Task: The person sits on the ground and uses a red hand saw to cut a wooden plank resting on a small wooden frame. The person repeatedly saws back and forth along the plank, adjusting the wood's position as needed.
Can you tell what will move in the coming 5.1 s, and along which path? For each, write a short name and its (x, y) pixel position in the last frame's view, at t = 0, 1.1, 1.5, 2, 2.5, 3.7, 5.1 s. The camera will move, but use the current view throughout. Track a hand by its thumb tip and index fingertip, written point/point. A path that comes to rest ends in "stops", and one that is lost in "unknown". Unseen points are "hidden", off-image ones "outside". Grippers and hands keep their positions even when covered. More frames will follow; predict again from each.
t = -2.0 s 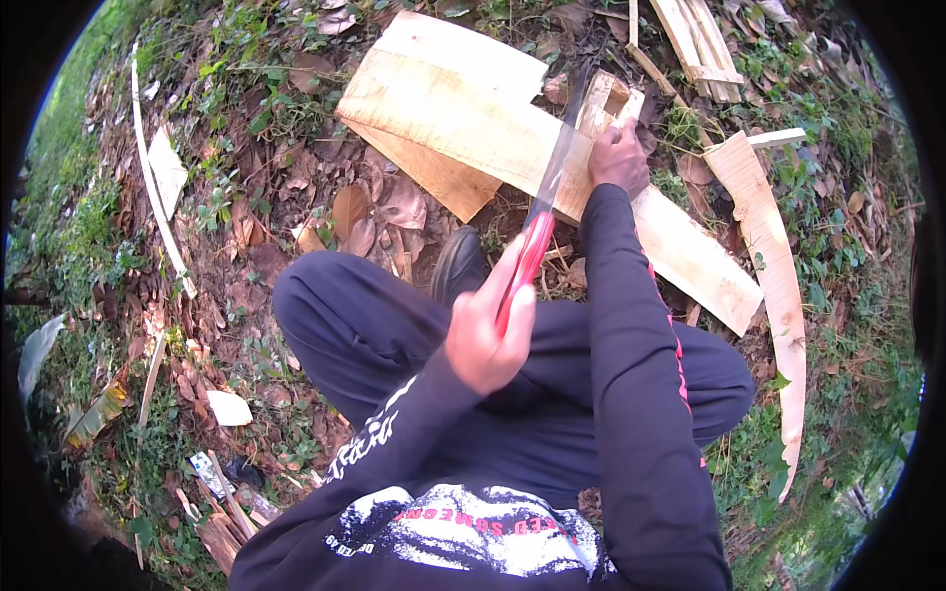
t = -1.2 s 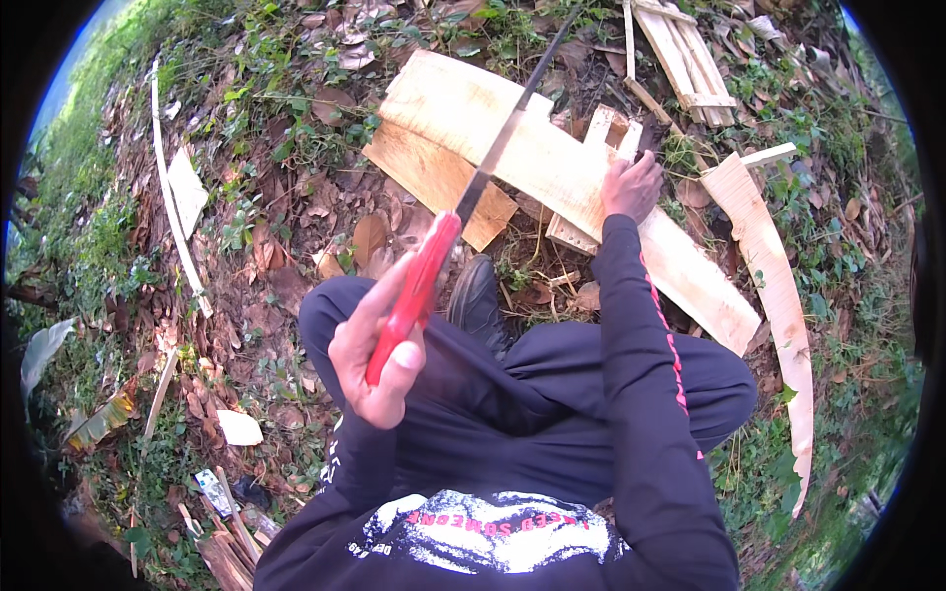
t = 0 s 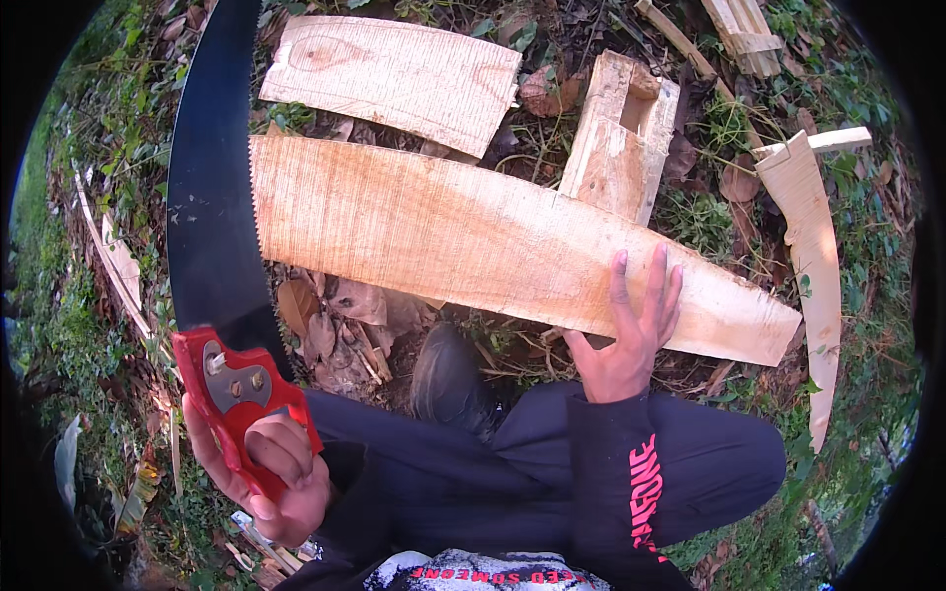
red-handled hand saw: (225, 273) (266, 243) (310, 233) (316, 318) (305, 374) (505, 437) (528, 467)
long wooden plank: (532, 254) (539, 260) (540, 256) (578, 229) (585, 222) (599, 229) (610, 239)
left hand: (260, 503)/(181, 385) (278, 477)/(203, 360) (260, 469)/(237, 333) (275, 463)/(261, 350) (326, 463)/(287, 392) (456, 536)/(440, 483) (458, 567)/(454, 517)
right hand: (570, 331)/(613, 253) (575, 329)/(621, 256) (568, 327)/(616, 256) (584, 292)/(617, 227) (599, 242)/(644, 194) (641, 172)/(640, 186) (640, 171)/(632, 190)

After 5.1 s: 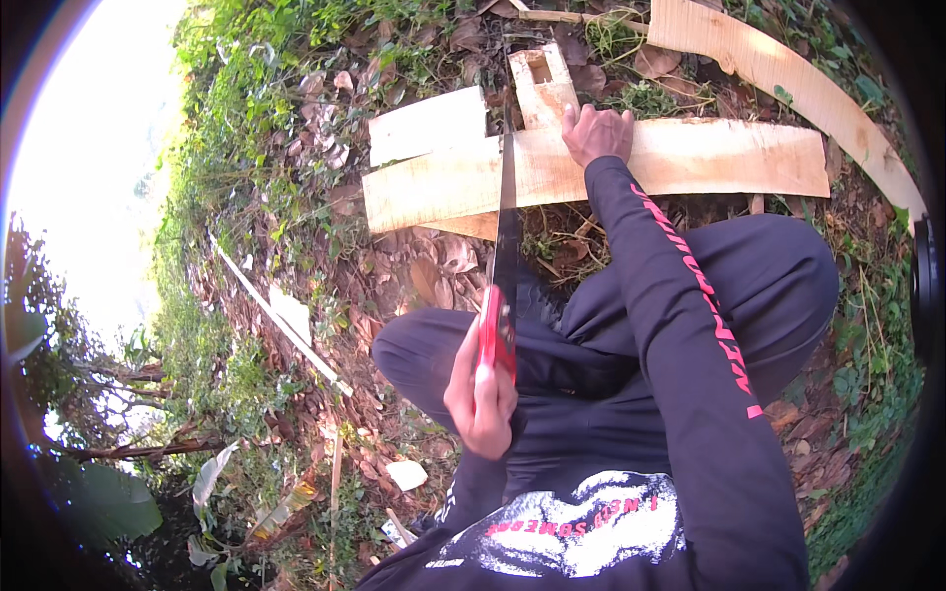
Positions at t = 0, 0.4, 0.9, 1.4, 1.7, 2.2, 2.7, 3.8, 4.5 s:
red-handled hand saw: (504, 251) (504, 230) (501, 256) (498, 256) (514, 247) (512, 277) (495, 219) (508, 244) (515, 193)
long wooden plank: (591, 160) (595, 162) (594, 159) (566, 167) (579, 160) (575, 162) (570, 166) (605, 158) (614, 158)
left hand: (486, 360)/(480, 313) (484, 343)/(479, 295) (481, 381)/(477, 333) (498, 355)/(489, 310) (517, 369)/(502, 320) (512, 385)/(499, 337) (499, 315)/(483, 276) (489, 351)/(484, 300) (485, 290)/(483, 249)

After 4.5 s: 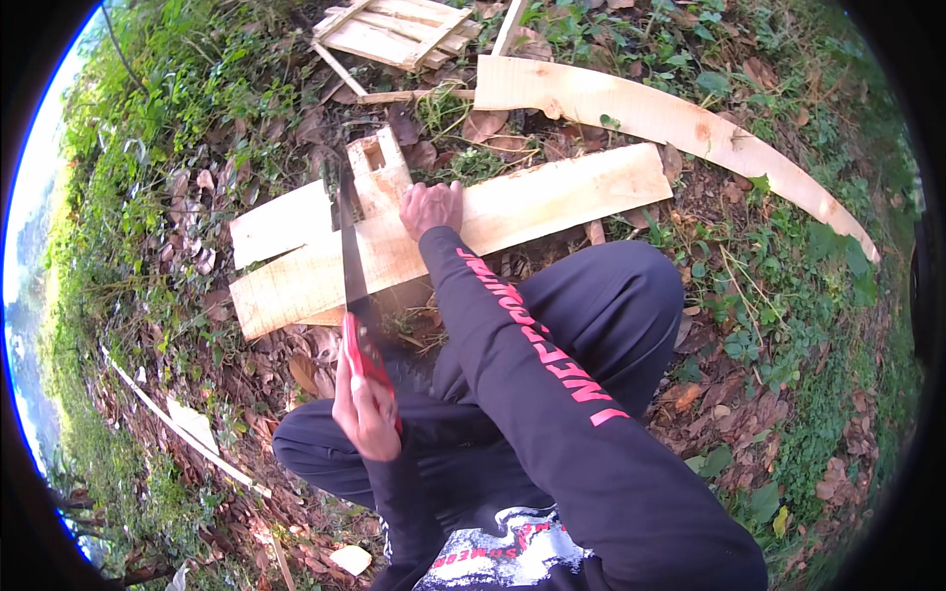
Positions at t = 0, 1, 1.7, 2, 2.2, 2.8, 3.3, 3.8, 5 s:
red-handled hand saw: (356, 288) (354, 343) (358, 313) (351, 271) (362, 341) (365, 333) (375, 343) (372, 341) (367, 342)
long wooden plank: (443, 230) (439, 228) (429, 235) (430, 229) (437, 232) (450, 267) (450, 267) (450, 267) (433, 227)
left hand: (350, 381)/(341, 345) (364, 434)/(351, 393) (361, 396)/(349, 358) (352, 365)/(342, 332) (374, 439)/(355, 396) (407, 426)/(371, 388) (410, 425)/(374, 386) (411, 422)/(373, 384) (408, 427)/(375, 394)
right hand: (403, 192)/(412, 203) (388, 196)/(401, 204) (404, 191)/(414, 205) (402, 192)/(411, 204) (399, 196)/(408, 208) (387, 184)/(390, 181) unknown

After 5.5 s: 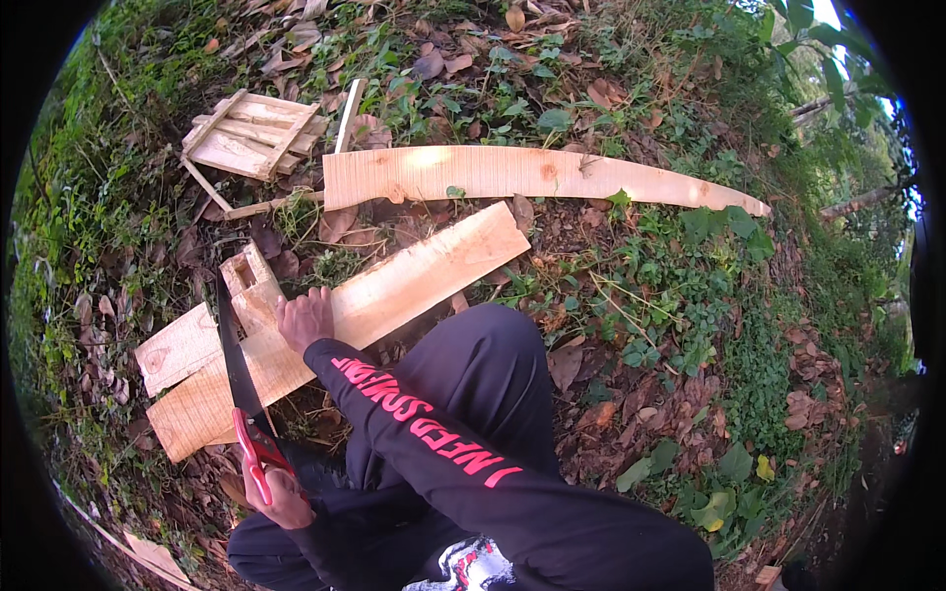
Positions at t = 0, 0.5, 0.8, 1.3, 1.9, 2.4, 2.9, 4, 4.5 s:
red-handled hand saw: (242, 387) (241, 397) (242, 401) (240, 388) (270, 447) (271, 456) (269, 454) (249, 400) (242, 385)
left hand: (275, 478)/(255, 450) (274, 479)/(259, 452) (280, 488)/(259, 455) (277, 459)/(256, 434) (312, 519)/(280, 487) (318, 526)/(282, 492) (318, 526)/(282, 491) (297, 478)/(269, 448) (285, 451)/(256, 424)
right hand: (278, 297)/(296, 313) (282, 295)/(298, 309) (284, 295)/(301, 314) (282, 295)/(298, 315) (286, 291)/(304, 310) (287, 290)/(307, 306) (291, 285)/(312, 299) (286, 291)/(302, 312) (284, 293)/(299, 316)

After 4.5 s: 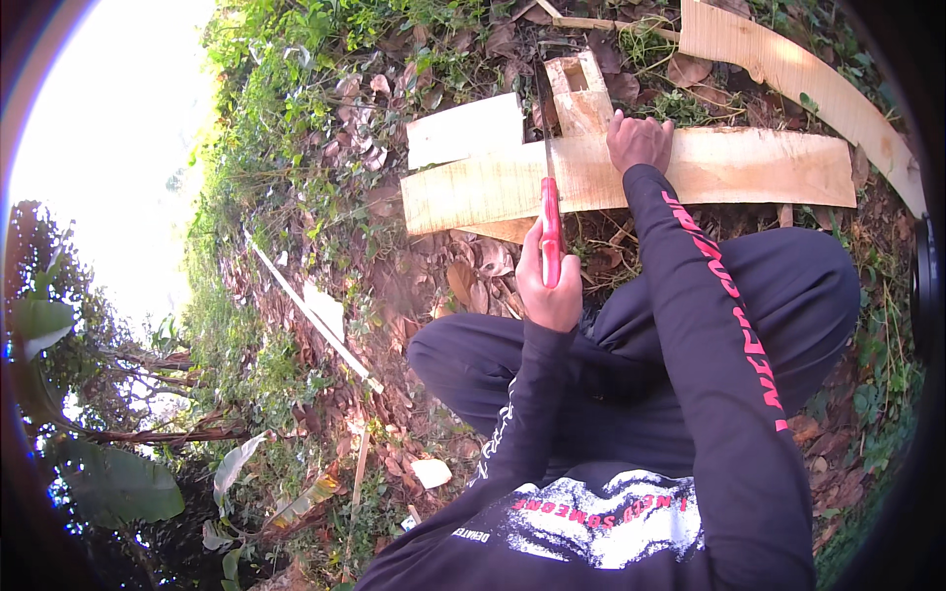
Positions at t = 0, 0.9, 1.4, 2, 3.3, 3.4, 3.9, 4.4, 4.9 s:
red-handled hand saw: (550, 174) (574, 175) (582, 166) stops
left hand: (561, 261)/(545, 219) (626, 278)/(582, 235) stops

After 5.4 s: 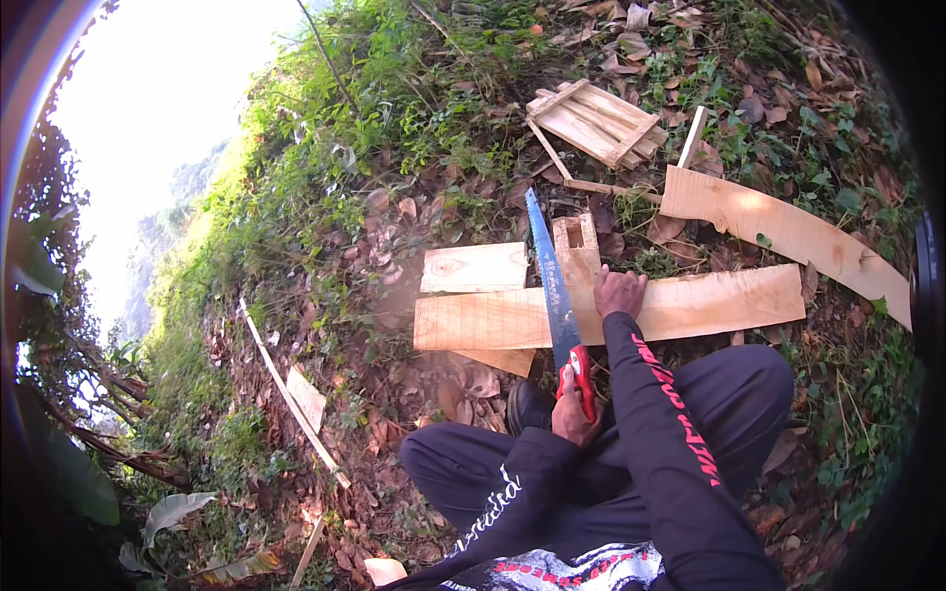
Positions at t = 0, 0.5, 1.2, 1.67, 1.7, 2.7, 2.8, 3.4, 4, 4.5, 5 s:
red-handled hand saw: (563, 313) (562, 314) (563, 313) (562, 314) (563, 314) (561, 314) (561, 314) (561, 313) (564, 313) (527, 349) (531, 364)
left hand: (594, 403)/(564, 368) (593, 404)/(563, 369) (593, 404)/(564, 368) (594, 403)/(564, 368) (594, 403)/(564, 368) (595, 403)/(563, 368) (595, 403)/(564, 367) (595, 403)/(563, 367) (593, 404)/(565, 367) (522, 427)/(510, 396) (523, 444)/(511, 413)

